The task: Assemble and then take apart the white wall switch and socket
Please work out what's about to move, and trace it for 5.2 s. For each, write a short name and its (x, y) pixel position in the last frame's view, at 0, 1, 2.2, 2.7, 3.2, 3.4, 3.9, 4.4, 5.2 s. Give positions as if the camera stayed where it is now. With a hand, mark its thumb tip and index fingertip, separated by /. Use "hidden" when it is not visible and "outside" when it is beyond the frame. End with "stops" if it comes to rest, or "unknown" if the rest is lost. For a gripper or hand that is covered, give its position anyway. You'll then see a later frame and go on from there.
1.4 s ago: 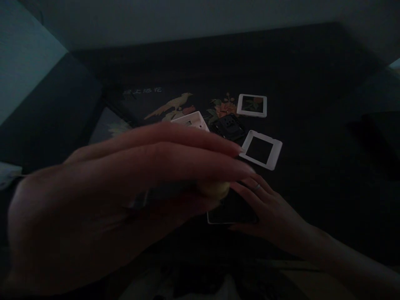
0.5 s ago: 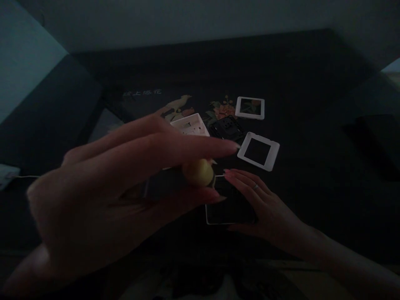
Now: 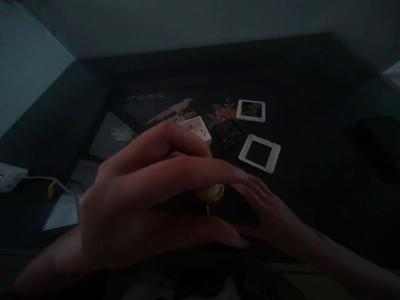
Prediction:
yellow and black screwdriver: (211, 193) hidden (209, 190) (221, 209) (160, 119) (179, 142) (183, 164) (188, 166) (198, 175)
right hand: (231, 218)/(226, 178) (230, 221)/(223, 181) (229, 223)/(225, 183) (229, 222)/(225, 183) (230, 222)/(223, 181) (229, 222)/(222, 181) (230, 223)/(223, 179) (230, 222)/(224, 180) (243, 190)/(240, 161)

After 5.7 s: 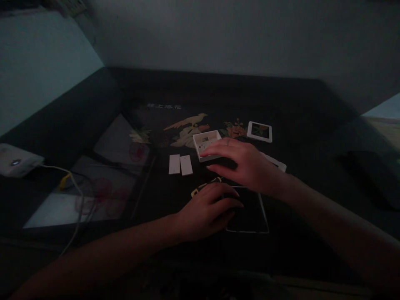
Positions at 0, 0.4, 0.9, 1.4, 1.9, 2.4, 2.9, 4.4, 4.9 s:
white rocker button: (186, 165) (186, 165) (186, 166) (240, 169) (257, 208) (253, 208) stops
left hand: (232, 211)/(242, 207) (234, 217)/(241, 204) (241, 233)/(243, 198) (234, 239)/(241, 193) (230, 232)/(239, 191) (229, 232)/(240, 189) (227, 231)/(241, 189) stops
right hand: (208, 167)/(199, 158) (188, 178)/(181, 161) (188, 174)/(180, 162) (241, 187)/(240, 167) (259, 224)/(257, 206) (256, 226)/(250, 207) (259, 226)/(249, 208) (259, 219)/(249, 210) (259, 220)/(249, 209)

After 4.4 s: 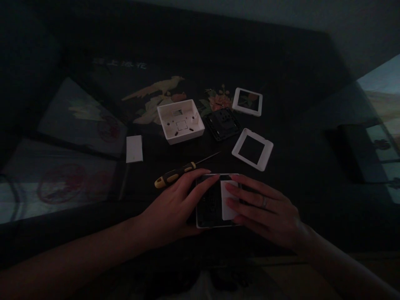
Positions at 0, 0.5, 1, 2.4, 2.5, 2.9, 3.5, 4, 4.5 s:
white switch box with black mechanism: (219, 201) (219, 200) (216, 203) (192, 236) (192, 237) (191, 236) (192, 234) (192, 236) (201, 240)
white rocker button: (229, 200) (229, 199) (233, 200) (224, 211) (224, 212) (228, 212) (224, 217) (223, 217) (231, 225)
left hand: (200, 221)/(216, 177) (201, 219)/(218, 176) (208, 225)/(220, 174) (204, 283)/(184, 186) (203, 285)/(181, 184) (199, 294)/(177, 177) outside/(177, 182) outside/(189, 185) outside/(200, 190)
right hand: (237, 213)/(226, 203) (236, 214)/(226, 203) (235, 217)/(229, 195) (225, 224)/(220, 184) (224, 224)/(219, 185) (227, 240)/(225, 189) (225, 226)/(218, 180) (224, 229)/(221, 185) (228, 229)/(210, 181)

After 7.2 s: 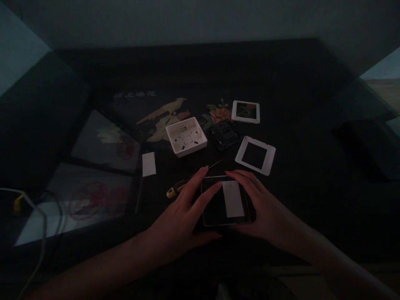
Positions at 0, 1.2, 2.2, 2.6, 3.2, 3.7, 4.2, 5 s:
white switch box with black mechanism: (226, 201) (225, 201) (232, 208) (234, 212) (237, 215) (237, 217) (231, 224) (229, 237)
white rocker button: (233, 199) (232, 199) (227, 205) (228, 209) (227, 210) (228, 211) (228, 220) (230, 240)
white rocker button: (149, 164) (159, 159) (207, 203) (209, 202) (211, 202) (211, 206) (207, 212) (205, 228)
left hand: (212, 227)/(221, 185) (165, 176)/(161, 147) (207, 225)/(212, 179) (210, 228)/(216, 180) (209, 231)/(215, 181) (213, 234)/(220, 184) (210, 220)/(213, 202) (212, 227)/(216, 183)
right hand: (229, 220)/(224, 174) (231, 216)/(229, 172) (226, 229)/(235, 174) (227, 237)/(239, 174) (225, 245)/(239, 175) (225, 247)/(239, 177) (222, 269)/(244, 182) (229, 274)/(244, 198)

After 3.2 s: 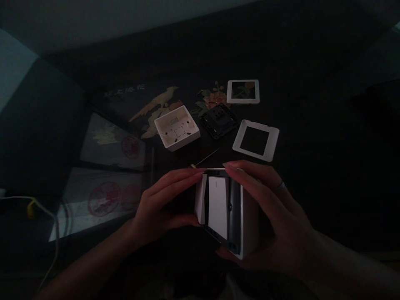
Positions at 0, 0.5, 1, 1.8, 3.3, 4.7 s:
white switch box with black mechanism: (228, 212) (228, 214) (219, 223) (215, 239) (200, 241) (218, 206)
white rocker button: (218, 206) (218, 208) (217, 219) (216, 242) (204, 242) (228, 205)
white rocker button: (201, 198) (201, 203) (193, 211) (186, 230) (175, 236) (207, 211)
left hand: (202, 228)/(203, 175) (206, 232)/(209, 178) (198, 218)/(201, 199) (199, 227)/(204, 177) (193, 217)/(204, 191) (218, 245)/(210, 179)
right hand: (220, 243)/(226, 166) (219, 245)/(226, 169) (215, 269)/(230, 175) (223, 275)/(229, 194) (218, 283)/(217, 198) (234, 222)/(214, 179)

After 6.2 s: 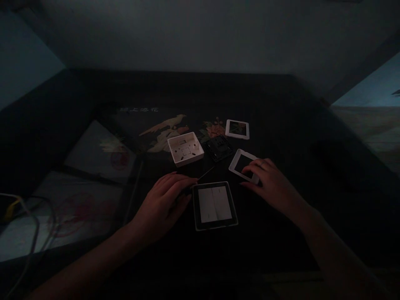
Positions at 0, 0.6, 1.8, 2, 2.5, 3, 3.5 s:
white square cover frame: (246, 166) (253, 160) (224, 225) (224, 227) (224, 223) (212, 200) (214, 204)
left hand: (189, 196)/(197, 184) (184, 193)/(196, 190) (205, 254)/(211, 196) (204, 253)/(214, 202) (203, 241)/(217, 213) (200, 229)/(198, 187) (200, 231)/(198, 187)
right hand: (242, 181)/(241, 174) (270, 161)/(266, 162) (227, 193)/(223, 200) (226, 197)/(220, 202) (226, 195)/(219, 199) (239, 207)/(231, 175) (230, 224)/(222, 183)

